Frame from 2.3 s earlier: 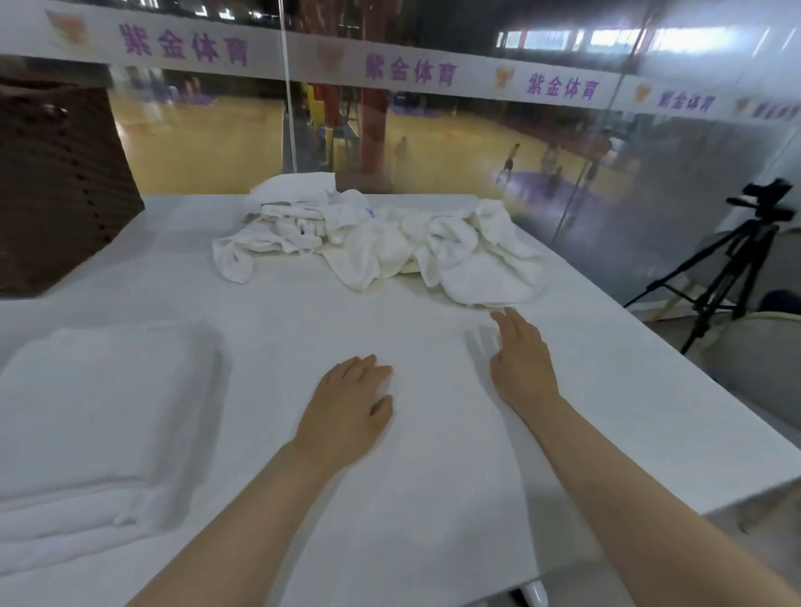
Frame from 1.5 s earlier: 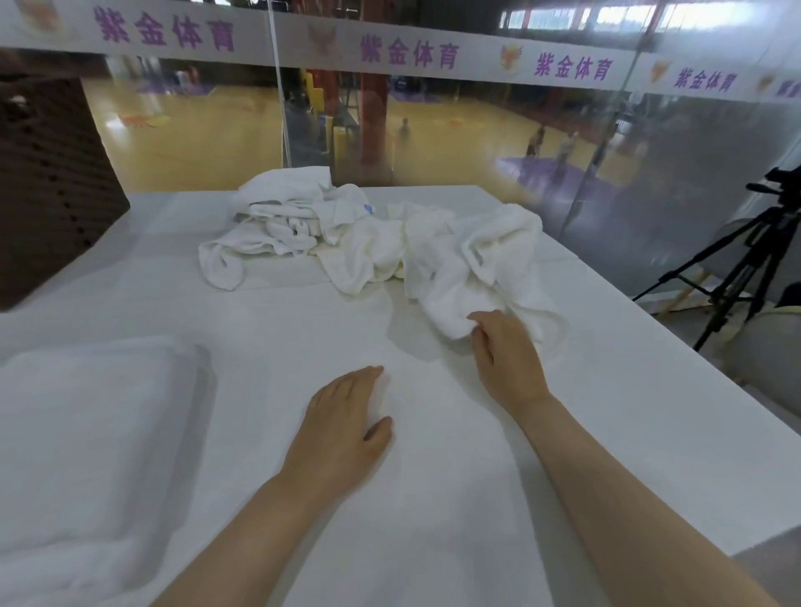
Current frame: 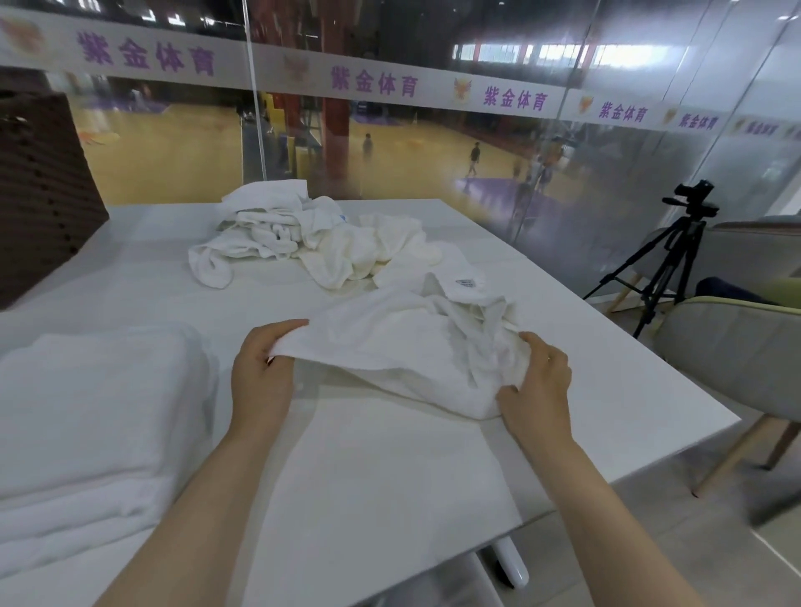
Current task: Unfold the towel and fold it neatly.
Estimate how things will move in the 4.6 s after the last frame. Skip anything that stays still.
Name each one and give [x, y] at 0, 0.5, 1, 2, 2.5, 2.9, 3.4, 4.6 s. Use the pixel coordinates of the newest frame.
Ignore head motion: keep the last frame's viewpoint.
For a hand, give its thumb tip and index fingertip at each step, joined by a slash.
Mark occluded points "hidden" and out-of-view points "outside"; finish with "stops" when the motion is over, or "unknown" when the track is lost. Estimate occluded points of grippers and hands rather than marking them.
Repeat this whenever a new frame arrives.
white towel: [413, 350] [419, 351] [427, 364] [432, 369] [441, 373] [444, 361] [425, 373] [426, 361]
left hand: [289, 354]/[306, 322] [395, 392]/[401, 395] [401, 403]/[408, 398] [400, 404]/[403, 412] [402, 405]/[392, 424] [388, 381]/[402, 378] [393, 389]/[396, 394] [382, 372]/[383, 349]
right hand: [513, 388]/[525, 337] [477, 392]/[438, 360] [499, 375]/[506, 394] [498, 382]/[509, 399] [528, 352]/[524, 373] [536, 306]/[513, 284] [472, 369]/[474, 347] [410, 371]/[393, 370]

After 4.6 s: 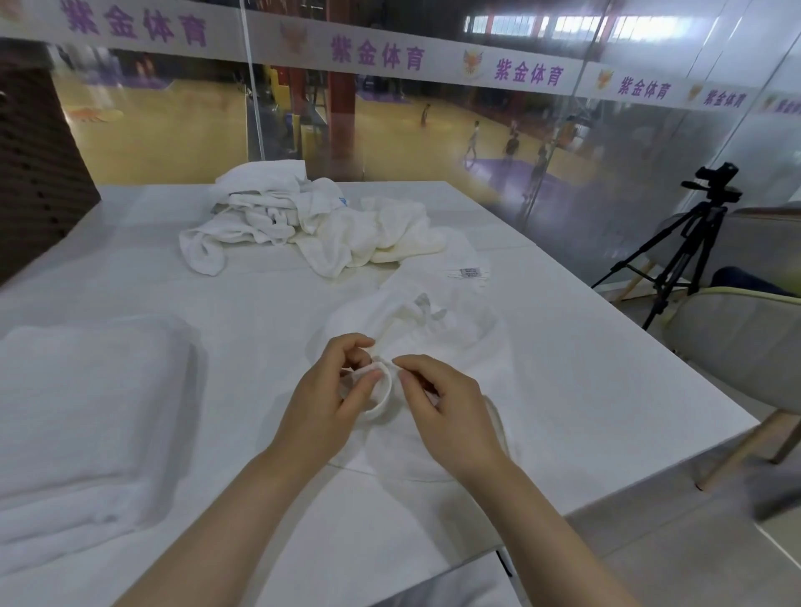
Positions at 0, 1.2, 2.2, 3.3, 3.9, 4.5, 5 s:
white towel: [423, 363] [445, 320] [359, 210] [386, 230] [389, 108] [398, 410] [390, 336]
left hand: [376, 372]/[376, 348] [342, 163]/[347, 175] outside outside outside [229, 379]/[226, 396] [274, 249]/[273, 255]
right hand: [406, 372]/[388, 370] [532, 295]/[533, 299] [619, 75]/[648, 102] outside [624, 65]/[603, 54] [566, 417]/[560, 429] [503, 267]/[493, 277]

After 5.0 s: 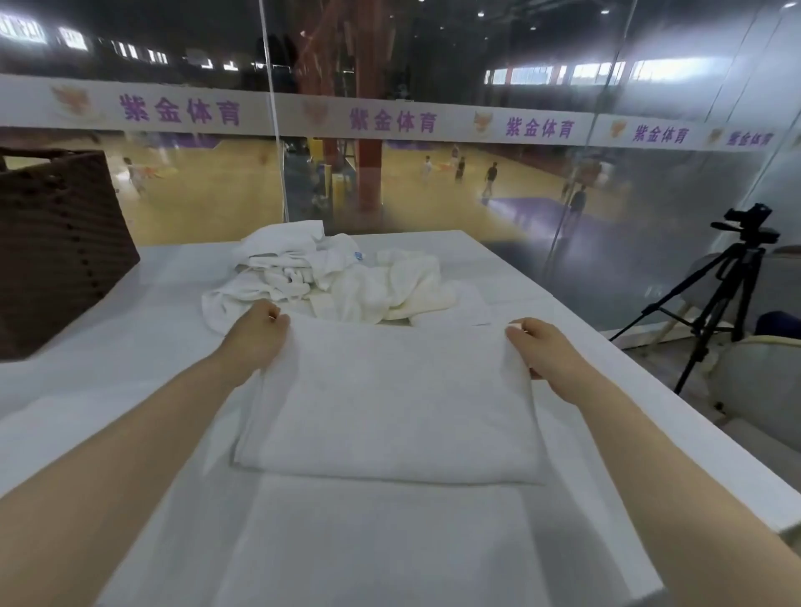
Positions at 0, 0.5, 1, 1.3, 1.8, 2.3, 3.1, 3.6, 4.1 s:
white towel: [394, 400] [396, 407] [392, 406] [397, 411] [389, 406] [389, 408] [348, 374] [287, 406] [310, 406]
left hand: [282, 314]/[281, 320] [300, 338]/[293, 340] [370, 390]/[367, 364] [332, 403]/[325, 370] [453, 438]/[456, 419] [501, 483]/[518, 476] [327, 370]/[320, 368] [239, 435]/[234, 437] [249, 416]/[251, 380]
right hand: [510, 329]/[500, 338] [495, 353]/[494, 349] [415, 410]/[415, 375] [475, 416]/[478, 384] [506, 362]/[506, 359] [496, 364]/[515, 369] [358, 269]/[364, 267] [282, 328]/[279, 323] [297, 316]/[293, 316]

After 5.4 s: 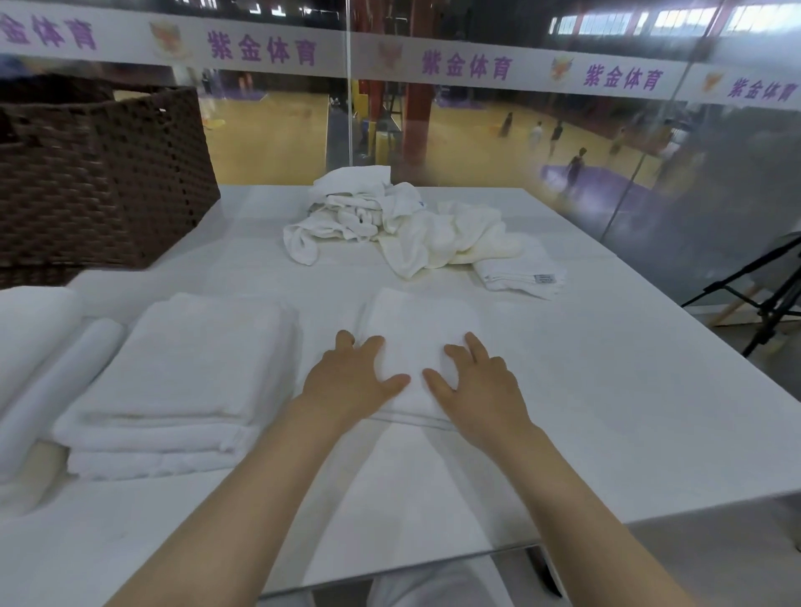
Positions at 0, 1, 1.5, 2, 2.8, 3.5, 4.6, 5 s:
white towel: [419, 353] [429, 379] [402, 384] [240, 248] [195, 325] [202, 344] [179, 342] [179, 342]
left hand: [409, 375]/[379, 337] [420, 408]/[395, 354] [381, 416]/[371, 370] [205, 306]/[186, 246] [140, 345]/[151, 316] [184, 320]/[180, 292] [404, 367]/[398, 343] [401, 368]/[398, 343]
right hand: [430, 370]/[447, 345] [447, 400]/[461, 362] [416, 404]/[433, 346] [259, 274]/[276, 191] [201, 337]/[239, 293] [204, 321]/[225, 293] [484, 325]/[495, 295] [490, 276]/[500, 264]

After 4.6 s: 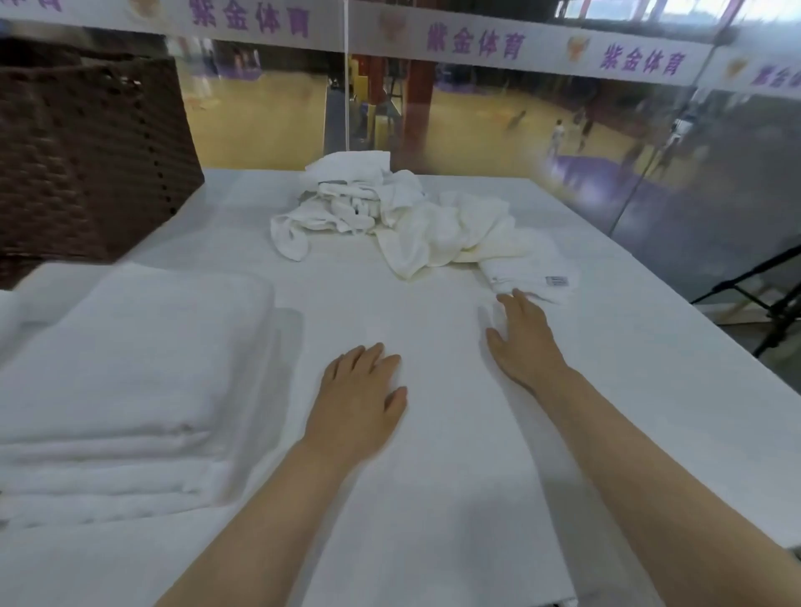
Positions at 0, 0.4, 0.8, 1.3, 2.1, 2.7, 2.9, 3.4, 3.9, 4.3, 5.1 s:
folded white towel with label: [528, 269] [535, 259] [529, 298] [506, 381] [513, 389] [501, 411] [506, 413] [510, 390] [448, 339] [356, 223] [30, 194]
left hand: [402, 387]/[395, 354] [399, 387]/[396, 354] [401, 390]/[396, 353] [434, 423]/[429, 368] [437, 411]/[463, 372] [410, 400]/[410, 364] [410, 402]/[423, 378] [488, 411]/[446, 425] [407, 356]/[379, 342] [289, 244]/[286, 208] outside
right hand: [491, 333]/[503, 300] [497, 277]/[508, 264] [523, 333]/[524, 320] [560, 436]/[538, 418] [581, 453]/[538, 425] [476, 385]/[422, 378] [472, 385]/[436, 374] [466, 343]/[472, 325] [478, 288]/[479, 267] [424, 189]/[432, 142] [77, 260]/[46, 208]

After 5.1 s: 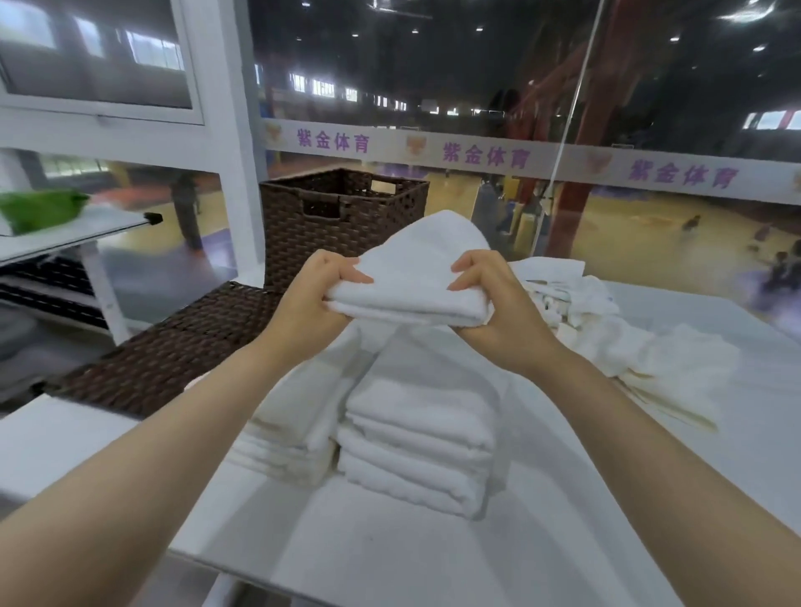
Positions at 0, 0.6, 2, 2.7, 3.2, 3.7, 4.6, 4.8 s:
folded white towel with label: [413, 275] [430, 368] [405, 373] stops
cream towel: [657, 365] [657, 365] [657, 365] [657, 365] [679, 354] [697, 386] [715, 402] [725, 403]
left hand: [358, 304]/[369, 279] [357, 381]/[391, 363] [544, 351]/[539, 322] [621, 465]/[613, 440] [599, 444]/[583, 432] [577, 438]/[568, 393] [553, 384]/[558, 393] [579, 393]/[587, 401]
right hand: [450, 320]/[454, 290] [478, 417]/[476, 388] [587, 413]/[582, 386] [738, 482]/[729, 452] [645, 395]/[640, 371] [707, 454]/[691, 455] [712, 462]/[711, 453] [743, 459]/[744, 451]

